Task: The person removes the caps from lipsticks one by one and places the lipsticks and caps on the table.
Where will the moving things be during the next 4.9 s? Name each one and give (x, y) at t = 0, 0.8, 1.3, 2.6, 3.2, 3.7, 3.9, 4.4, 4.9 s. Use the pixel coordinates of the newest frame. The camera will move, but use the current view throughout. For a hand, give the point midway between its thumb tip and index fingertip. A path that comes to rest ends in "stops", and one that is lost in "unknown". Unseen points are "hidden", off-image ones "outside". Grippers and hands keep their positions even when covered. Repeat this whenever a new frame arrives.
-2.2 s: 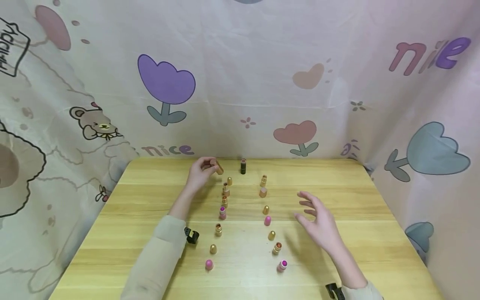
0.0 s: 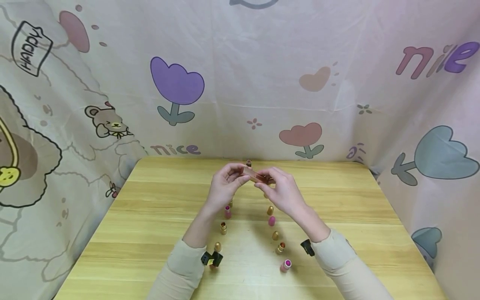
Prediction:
peach lipstick cap: (248, 172) (234, 156) (253, 154) (289, 171) hidden hidden hidden (285, 181) (285, 181)
peach lipstick tube: (258, 178) (272, 167) (293, 162) (317, 174) (316, 179) stops
left hand: (243, 174) (229, 158) (253, 154) (286, 172) (284, 180) (282, 180) (281, 181) (284, 163) (250, 145)
right hand: (252, 181) (269, 170) (287, 164) (313, 178) (312, 181) stops

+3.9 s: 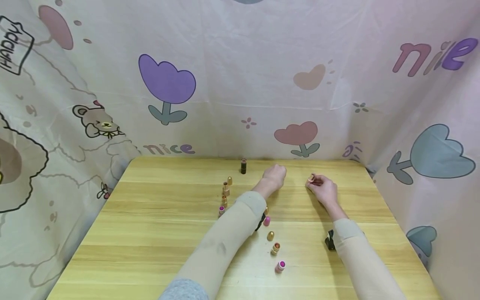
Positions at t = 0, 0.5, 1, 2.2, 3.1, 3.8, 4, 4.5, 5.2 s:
black lipstick tube: (243, 169) (243, 169) hidden hidden (256, 162) (267, 168) (269, 172) stops
black and clear lipstick cap: (244, 162) (244, 162) hidden (241, 161) (247, 157) (257, 165) (259, 168) stops
left hand: (277, 180) (280, 163) (245, 145) (238, 159) (240, 154) (251, 161) (253, 164) stops
right hand: (308, 182) (308, 183) (308, 182) (309, 181) (296, 162) (266, 169) (264, 173) (264, 175) (265, 177)

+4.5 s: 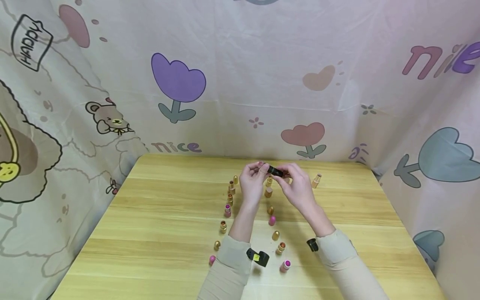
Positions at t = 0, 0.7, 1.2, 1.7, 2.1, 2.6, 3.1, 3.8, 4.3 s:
black lipstick tube: (277, 172) (278, 174) (279, 173) (286, 168) (305, 173) (314, 182) (312, 190) (314, 194) (315, 195)
black and clear lipstick cap: (266, 168) (267, 169) (252, 160) (262, 162) (274, 169) (284, 178) (286, 184) (288, 192) (287, 194)
left hand: (261, 165) (261, 166) (244, 156) (256, 159) (275, 170) (285, 180) (288, 185) (286, 192) (286, 192)
right hand: (271, 175) (272, 177) (277, 176) (285, 171) (298, 173) (306, 183) (307, 193) (310, 197) (310, 198)

